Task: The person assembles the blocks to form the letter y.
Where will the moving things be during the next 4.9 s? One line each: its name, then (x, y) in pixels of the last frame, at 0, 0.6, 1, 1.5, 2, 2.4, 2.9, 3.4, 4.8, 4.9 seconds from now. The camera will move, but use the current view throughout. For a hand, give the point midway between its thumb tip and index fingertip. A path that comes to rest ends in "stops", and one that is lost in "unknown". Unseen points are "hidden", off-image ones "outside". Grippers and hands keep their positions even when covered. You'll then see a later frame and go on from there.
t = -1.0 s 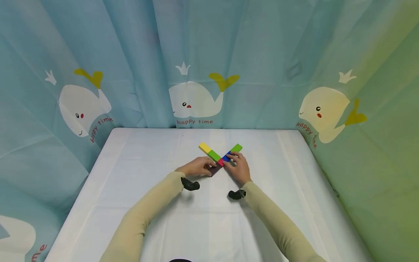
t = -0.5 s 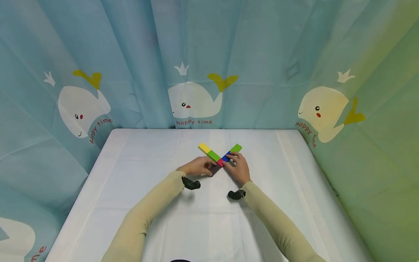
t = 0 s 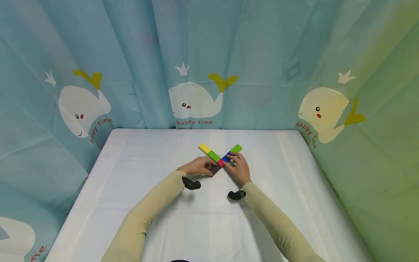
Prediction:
dark brown rectangular block: hidden hidden (174, 181) (174, 181) (181, 179) (184, 182) (189, 182) (201, 183) (205, 179) (205, 179)
left hand: (223, 171) (221, 169) (201, 166) (182, 177) (190, 178) (192, 182) (199, 182) (209, 182) (214, 178) (214, 178)

